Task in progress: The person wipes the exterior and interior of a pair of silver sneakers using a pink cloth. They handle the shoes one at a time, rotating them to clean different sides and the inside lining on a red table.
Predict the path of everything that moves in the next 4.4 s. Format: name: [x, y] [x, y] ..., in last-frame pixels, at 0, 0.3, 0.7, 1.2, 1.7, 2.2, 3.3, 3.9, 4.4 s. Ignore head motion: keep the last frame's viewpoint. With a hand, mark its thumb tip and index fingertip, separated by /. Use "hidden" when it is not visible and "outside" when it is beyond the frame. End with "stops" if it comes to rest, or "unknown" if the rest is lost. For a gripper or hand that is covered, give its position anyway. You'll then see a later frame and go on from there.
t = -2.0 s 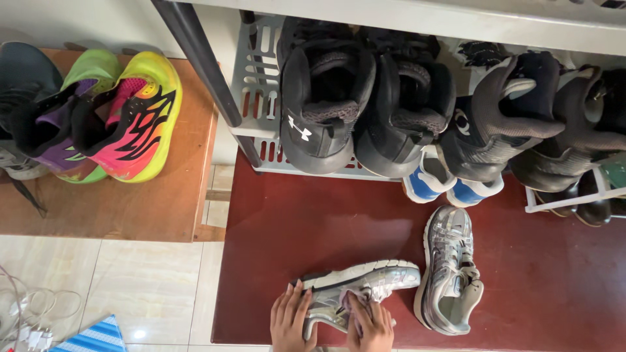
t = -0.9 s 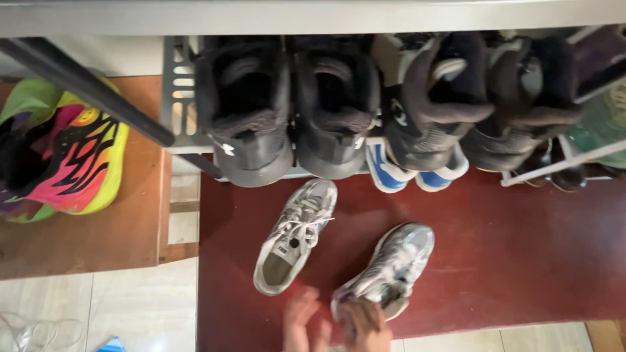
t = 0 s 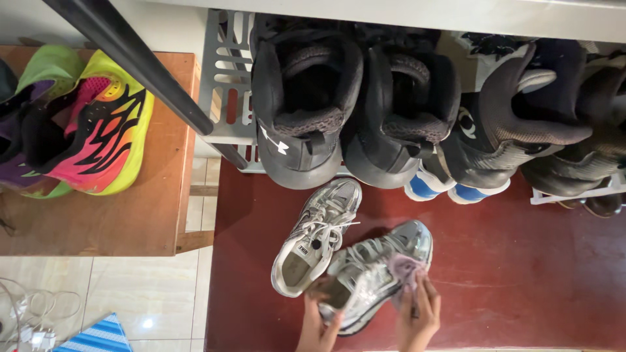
silver sneaker: [375, 276] [373, 272] [373, 270] [370, 271] [371, 273] [366, 271] [365, 273] [359, 273] [354, 278]
pink cloth: [407, 272] [344, 309] [405, 249] [379, 287] [376, 303] [353, 316] [359, 317] [364, 320] [380, 331]
left hand: [340, 312]/[328, 292] [336, 310]/[318, 280] [342, 320]/[317, 276] [336, 317]/[313, 278] [336, 319]/[310, 281] [331, 314]/[307, 279] [336, 319]/[308, 282] [340, 322]/[301, 293] [337, 329]/[315, 302]
right hand: [411, 287]/[421, 275] [346, 310]/[343, 299] [412, 265]/[415, 252] [365, 302]/[380, 288] [362, 313]/[372, 302] [354, 341]/[361, 323] [356, 324]/[359, 315] [363, 337]/[366, 325] [380, 348]/[382, 335]

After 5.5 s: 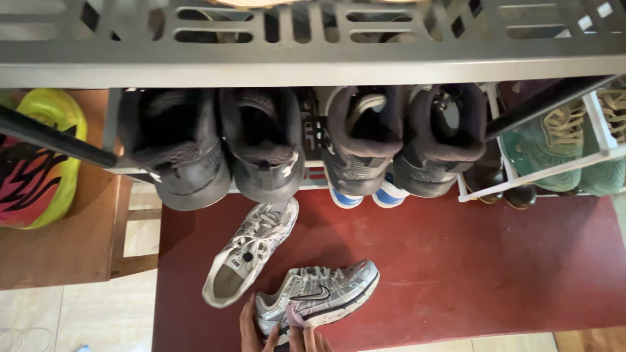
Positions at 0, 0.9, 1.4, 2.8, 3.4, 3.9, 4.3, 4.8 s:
silver sneaker: [317, 296] [319, 300] [323, 300] [329, 299] [332, 296] stops
pink cloth: [294, 316] [339, 289] [289, 327] [305, 321] [342, 305] [337, 303] [337, 305] [316, 312]
left hand: [276, 325]/[252, 299] [297, 344]/[258, 297] [295, 339]/[260, 297] [303, 340]/[266, 295] [309, 333]/[269, 294] stops
right hand: [302, 324]/[300, 306] [338, 311]/[338, 296] [332, 316]/[332, 299] [319, 333]/[309, 316] [351, 327]/[348, 310] [340, 331]/[340, 307] [336, 330]/[338, 308] [317, 342]/[315, 318]

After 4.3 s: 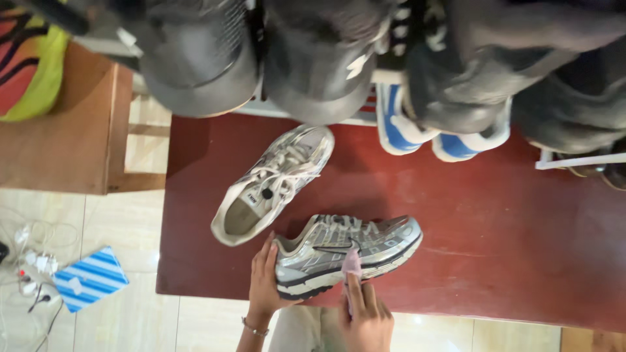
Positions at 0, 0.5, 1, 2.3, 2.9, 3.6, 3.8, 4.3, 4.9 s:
pink cloth: [351, 265] [326, 268] [355, 261] [325, 271] [323, 265] [325, 272] stops
right hand: [347, 291]/[352, 268] [323, 301]/[323, 276] [355, 295]/[358, 267] [325, 305]/[326, 284] [317, 297]/[320, 273] [319, 297]/[326, 281] stops

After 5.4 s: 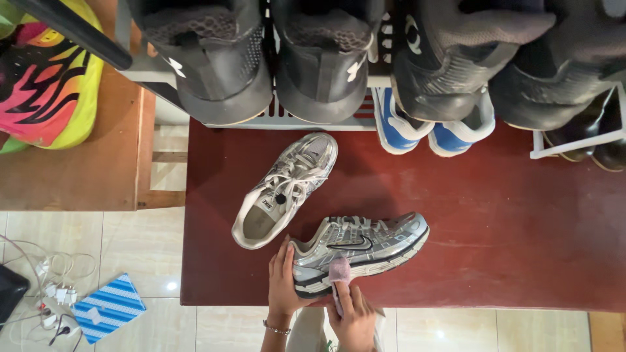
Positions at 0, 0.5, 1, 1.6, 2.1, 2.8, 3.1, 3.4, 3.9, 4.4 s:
pink cloth: [339, 271] [341, 270] [340, 271] [352, 266] [376, 257] [412, 249] [324, 269] [389, 257] [359, 237] [355, 226]
right hand: [332, 299]/[340, 277] [335, 301]/[341, 276] [334, 300]/[340, 276] [355, 293]/[355, 276] [367, 288]/[374, 263] [406, 276]/[418, 248] [333, 302]/[329, 277] [389, 287]/[393, 257] [352, 233]/[362, 225] [343, 221]/[360, 225]

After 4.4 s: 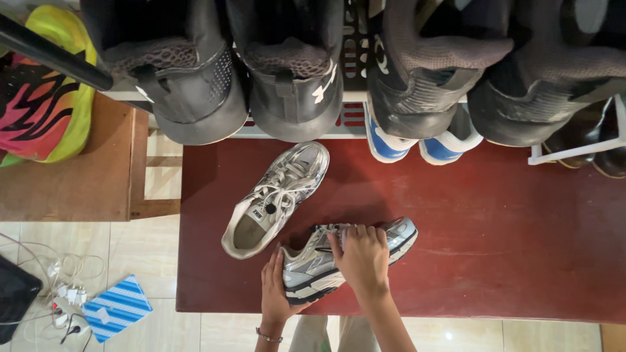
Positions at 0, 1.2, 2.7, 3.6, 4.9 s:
pink cloth: [343, 238] [327, 227] [337, 220] [339, 231] [340, 234]
right hand: [331, 233]/[349, 236] [326, 239]/[335, 244] [341, 227]/[348, 233] [345, 230]/[353, 243] [338, 234]/[349, 253]

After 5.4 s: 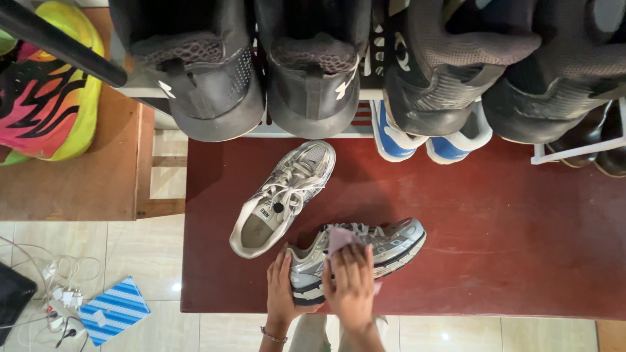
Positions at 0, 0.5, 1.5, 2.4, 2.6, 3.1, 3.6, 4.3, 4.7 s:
pink cloth: [341, 242] [323, 277] [381, 266] [332, 287] [333, 288] [333, 287] [333, 286] [335, 286] [373, 271]
right hand: [329, 263]/[336, 255] [326, 314]/[323, 291] [369, 301]/[372, 275] [331, 322]/[327, 299] [324, 316]/[322, 301] [323, 312]/[323, 299] [324, 315]/[323, 298] [332, 317]/[327, 304] [386, 299]/[386, 283]

